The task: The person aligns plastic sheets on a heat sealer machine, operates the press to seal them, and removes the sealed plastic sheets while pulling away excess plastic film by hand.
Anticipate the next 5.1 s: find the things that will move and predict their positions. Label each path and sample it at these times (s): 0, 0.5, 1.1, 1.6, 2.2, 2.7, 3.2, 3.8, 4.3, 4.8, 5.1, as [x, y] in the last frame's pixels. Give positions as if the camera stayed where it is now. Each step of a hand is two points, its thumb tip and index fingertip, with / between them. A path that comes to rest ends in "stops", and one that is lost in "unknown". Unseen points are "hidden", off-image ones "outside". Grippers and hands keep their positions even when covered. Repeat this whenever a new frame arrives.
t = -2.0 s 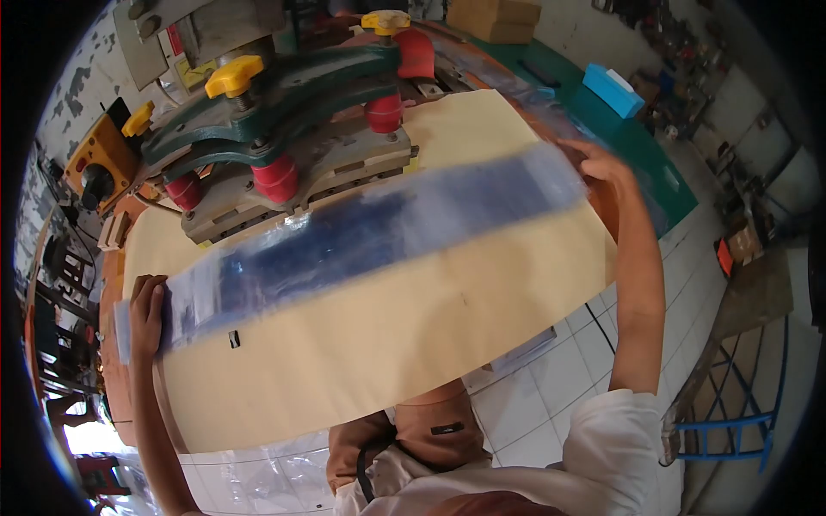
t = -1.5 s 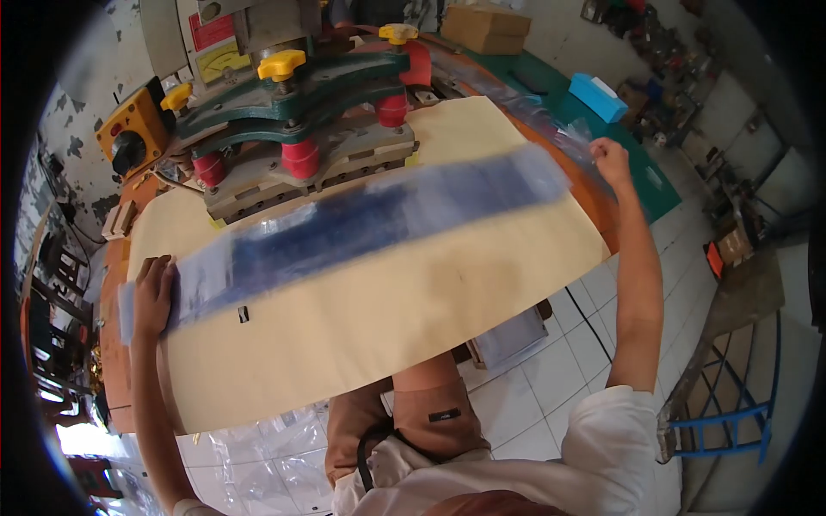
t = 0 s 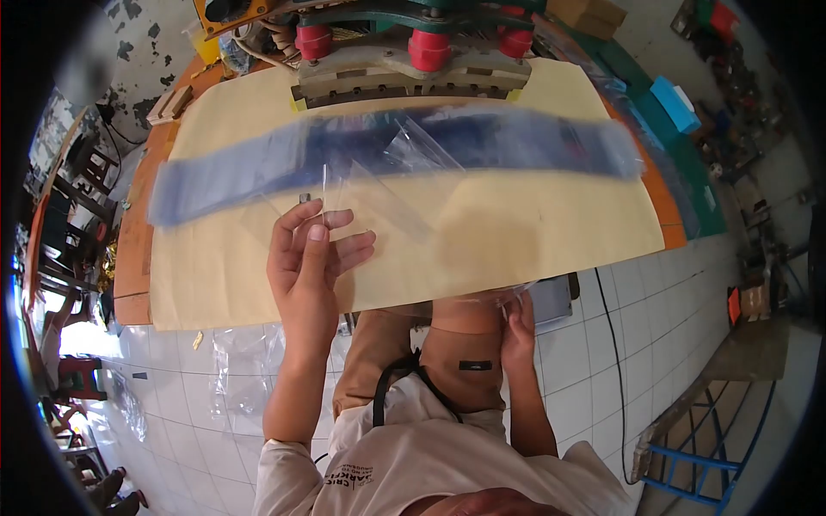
narrow clear plastic strip: [419, 181] [419, 272] [397, 161] [379, 122] [390, 124] hidden hidden hidden hidden hidden hidden
long clear plastic sheet: hidden hidden hidden hidden hidden hidden hidden [608, 91] [630, 70] [717, 110] [753, 235]
left hand: [319, 226]/[320, 204] [137, 247]/[149, 248] [142, 198]/[146, 205] [152, 163]/[151, 173] [165, 180]/[151, 181] [212, 236]/[206, 216] [209, 240]/[210, 236] [213, 237]/[216, 235] [215, 241]/[217, 240] [587, 346]/[589, 298] [679, 226]/[678, 254]
right hand: [515, 313]/[526, 283] [676, 277]/[670, 279] [669, 173]/[666, 180] [637, 120]/[636, 123] [622, 126]/[627, 132] [683, 169]/[690, 173] [669, 168]/[685, 169] [653, 153]/[671, 149] [711, 113]/[707, 104] [806, 183]/[801, 172] unknown

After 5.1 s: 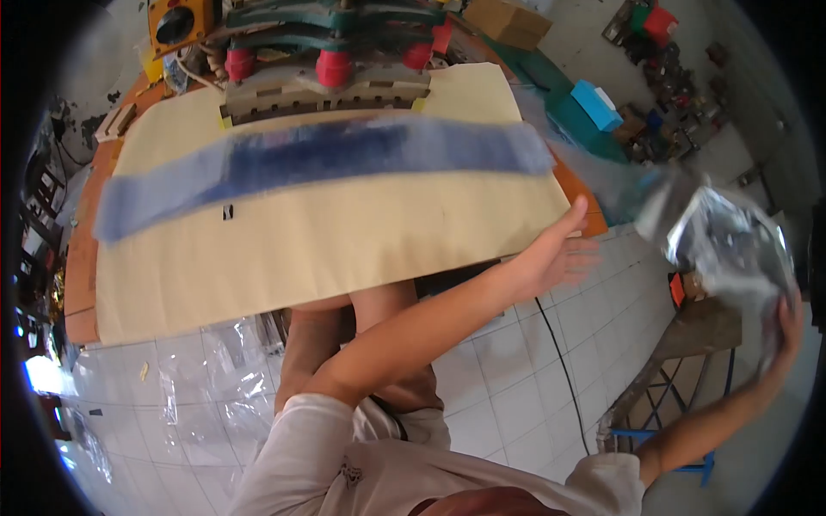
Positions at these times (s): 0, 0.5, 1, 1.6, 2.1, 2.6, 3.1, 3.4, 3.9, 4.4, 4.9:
long clear plastic sheet: [671, 206] [658, 276] [441, 231] [323, 232] [343, 237] [337, 244] [337, 252] [317, 251] [313, 243] [261, 280] [271, 329]
left hand: [576, 200]/[587, 232] [591, 202]/[600, 209] [178, 229]/[182, 206] [113, 268]/[118, 249] [82, 275]/[88, 261] [83, 281]/[84, 263] [103, 276]/[92, 257] [112, 272]/[102, 249] [107, 276]/[99, 258] unknown
right hand: [788, 298]/[789, 279] [739, 466]/[753, 459] [719, 314]/[714, 294] [544, 189]/[533, 160] [562, 181]/[566, 179] [533, 186]/[535, 189] [552, 198]/[559, 192] [556, 201]/[569, 189] [486, 273]/[478, 263] [211, 393]/[174, 359] [402, 271]/[377, 245]

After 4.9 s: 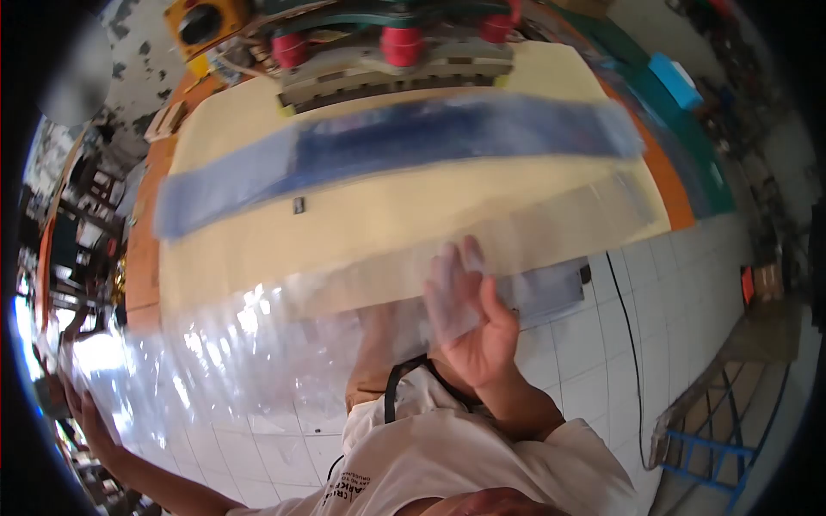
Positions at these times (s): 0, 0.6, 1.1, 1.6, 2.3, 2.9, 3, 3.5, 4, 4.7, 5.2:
long clear plastic sheet: [348, 316] [381, 312] [405, 288] [392, 285] [386, 139] [389, 138] [390, 137] [418, 138] hidden hidden hidden
left hand: [81, 393]/[68, 370] [97, 382]/[89, 363] [105, 336]/[100, 312] [126, 319]/[113, 292] [138, 190]/[139, 168] [157, 187]/[151, 167] [157, 193]/[145, 168] [149, 243]/[143, 237] [151, 237]/[146, 235] unknown
right hand: [495, 275]/[468, 242] [631, 252]/[622, 231] [663, 222]/[652, 218] [662, 221]/[654, 221] [638, 120]/[634, 121] [619, 113]/[616, 116] [629, 114]/[626, 119] [695, 178]/[713, 192] [690, 183]/[702, 204] [670, 143]/[689, 162] [664, 141]/[683, 155]

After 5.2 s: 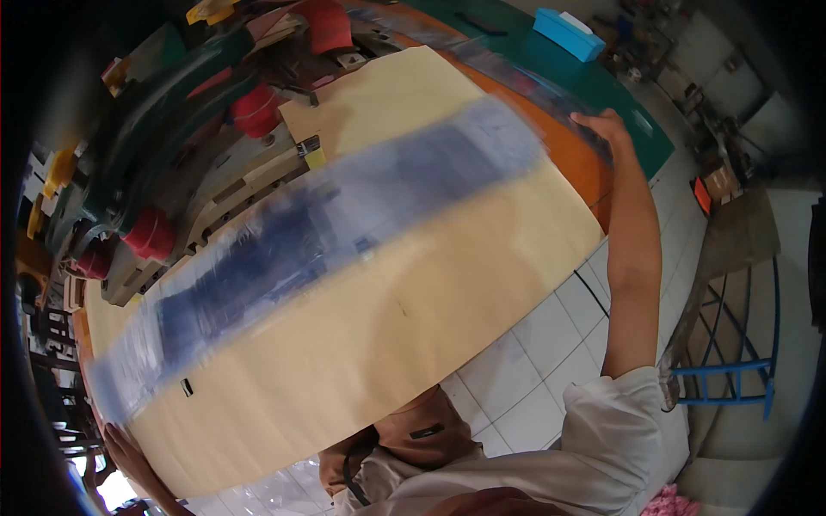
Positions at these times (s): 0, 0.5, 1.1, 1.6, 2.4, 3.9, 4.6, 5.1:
long clear plastic sheet: [503, 71] [504, 74] [493, 61] [497, 58] [513, 20] hidden [272, 425] [261, 358]
left hand: [109, 428]/[103, 423] [109, 427]/[104, 423] [110, 429]/[106, 425] [111, 429]/[108, 425] [110, 431]/[108, 425] [615, 153]/[631, 145] outside/[116, 479] [146, 468]/[131, 449]
right hand: [572, 115]/[600, 120] [572, 116]/[592, 114] [574, 116]/[586, 115] [587, 86]/[594, 80] [644, 8]/[647, 7] unknown

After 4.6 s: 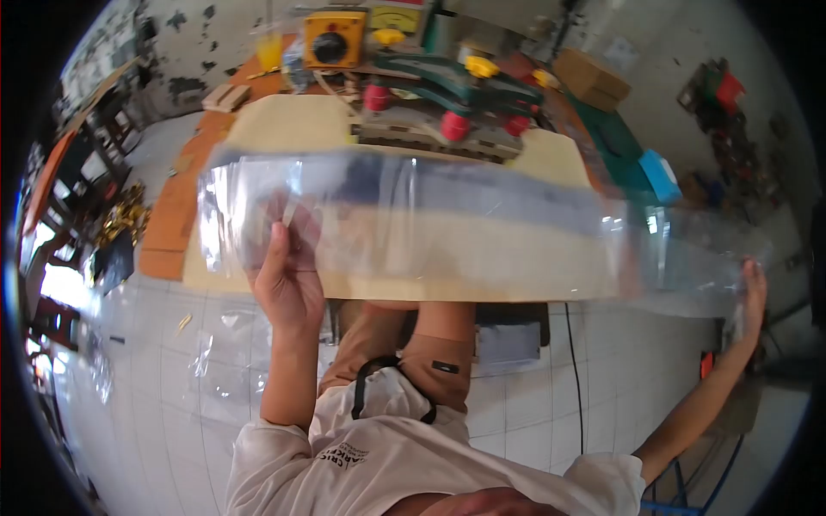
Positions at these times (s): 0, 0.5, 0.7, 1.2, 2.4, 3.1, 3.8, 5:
long clear plastic sheet: [484, 232] [398, 233] [367, 228] [342, 227] [371, 251] [364, 240] [570, 246] [659, 437]
left hand: [272, 230]/[264, 196] [260, 227]/[238, 213] [244, 232]/[224, 223] [246, 231]/[244, 213] [221, 220]/[247, 206] [281, 192]/[275, 182] [691, 162]/[661, 150] [757, 417]/[758, 399]
right hand: [752, 264]/[747, 257] [608, 223]/[610, 222] [593, 161]/[598, 157] [237, 194]/[243, 185] [283, 208]/[288, 209] [328, 217]/[311, 186] [571, 312]/[549, 287] [623, 465]/[616, 463]

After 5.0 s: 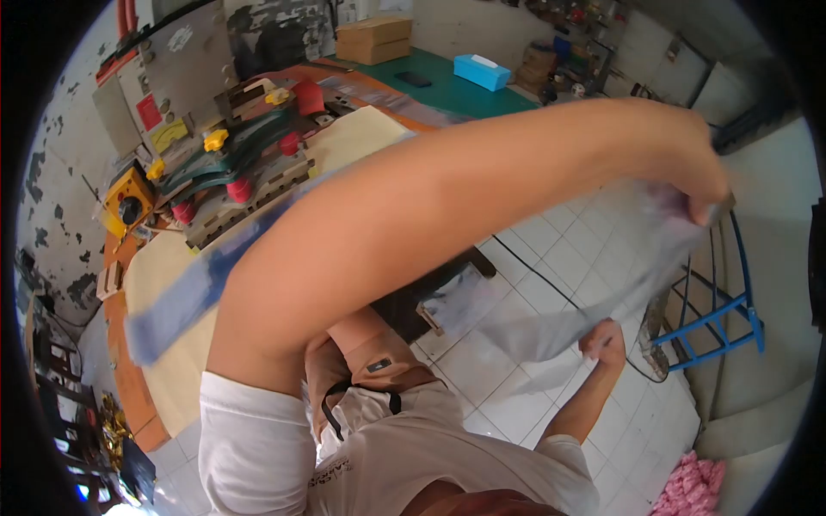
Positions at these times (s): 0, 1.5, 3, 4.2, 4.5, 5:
long clear plastic sheet: [600, 303] hidden [261, 265] [268, 258] [271, 251] [271, 251]

